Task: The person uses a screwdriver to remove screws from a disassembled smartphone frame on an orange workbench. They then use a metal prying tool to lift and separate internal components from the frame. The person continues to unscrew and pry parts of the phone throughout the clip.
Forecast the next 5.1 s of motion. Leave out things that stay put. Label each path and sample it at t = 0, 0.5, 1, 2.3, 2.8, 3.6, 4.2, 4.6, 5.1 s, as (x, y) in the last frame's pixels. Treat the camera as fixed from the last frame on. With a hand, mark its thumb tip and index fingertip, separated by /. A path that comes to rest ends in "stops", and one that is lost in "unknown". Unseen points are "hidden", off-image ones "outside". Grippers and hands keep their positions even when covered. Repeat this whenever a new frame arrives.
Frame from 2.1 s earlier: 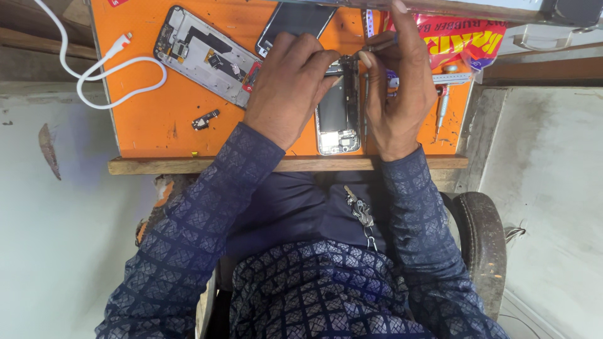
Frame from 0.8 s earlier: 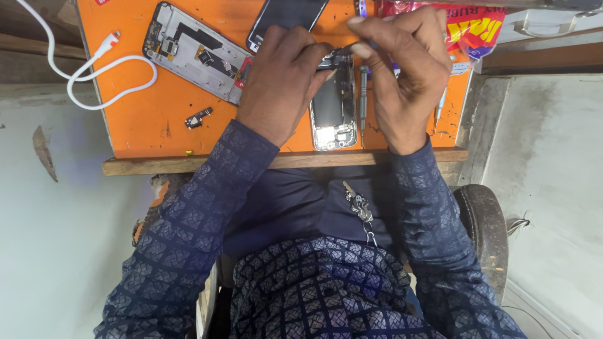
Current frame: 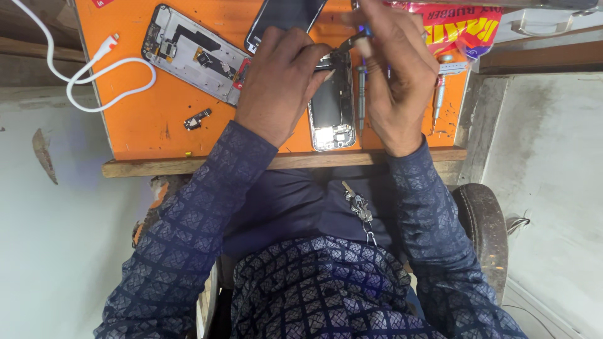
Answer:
blue-capped precision screwdriver: (358, 38) (364, 38) (381, 40) (363, 47) (366, 44) (368, 41) (401, 38) (389, 40) (414, 109)
left hand: (327, 78)/(324, 50) (328, 79)/(325, 49) (327, 72)/(325, 61) (317, 65)/(313, 57) (317, 67)/(316, 58) (321, 63)/(316, 57) (325, 71)/(320, 64) (326, 72)/(320, 65) (274, 107)/(283, 98)
right hand: (356, 47)/(360, 8) (364, 46)/(379, 3) (375, 46)/(427, 3) (353, 47)/(371, 12) (358, 45)/(360, 17) (370, 45)/(385, 2) (379, 44)/outside (370, 48)/(432, 0) (412, 113)/(417, 99)

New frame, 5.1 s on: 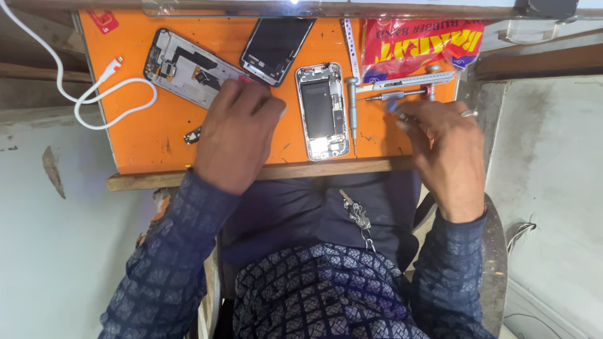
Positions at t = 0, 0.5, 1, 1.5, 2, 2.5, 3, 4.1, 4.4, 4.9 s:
blue-capped precision screwdriver: (405, 115) (402, 127) (418, 132) stops
left hand: (269, 116)/(278, 107) (268, 124)/(273, 116) (272, 123)/(272, 118) (291, 116)/(285, 109) (300, 108)/(299, 96) (311, 106)/(309, 84) (313, 105)/(314, 80) (312, 107)/(313, 81) (313, 106)/(314, 82) (315, 82)/(326, 74)
right hand: (405, 119)/(409, 105) (395, 132)/(396, 115) (376, 91)/(376, 84) (342, 79)/(334, 67) (340, 72)/(345, 64) (333, 69)/(341, 65) (352, 91)/(343, 73) (343, 76)/(335, 70) (344, 73)/(338, 68) (341, 86)/(339, 78)

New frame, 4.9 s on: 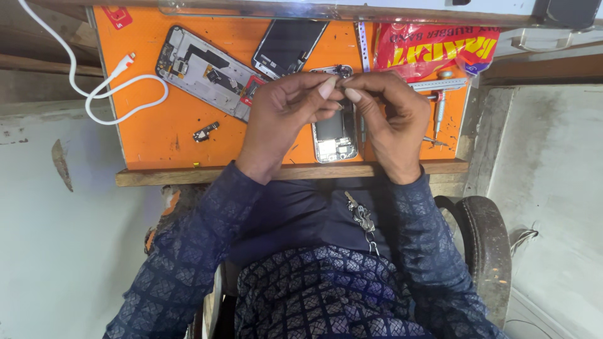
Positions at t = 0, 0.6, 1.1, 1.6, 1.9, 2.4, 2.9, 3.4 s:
small dark phone component: (340, 85) (341, 88) (345, 73) (338, 74) (339, 72) hidden hidden hidden
left hand: (325, 88)/(335, 80) (328, 89)/(328, 74) (320, 93)/(320, 81) (320, 110)/(329, 83) (319, 110)/(328, 83) (321, 110)/(330, 78) (321, 109)/(329, 78) (324, 106)/(332, 77)
right hand: (350, 93)/(349, 84) (351, 97)/(352, 80) (355, 81)/(358, 71) (346, 79)/(348, 69) (346, 80)/(351, 66) (360, 100)/(356, 83) (359, 103)/(352, 81) (358, 105)/(351, 82)

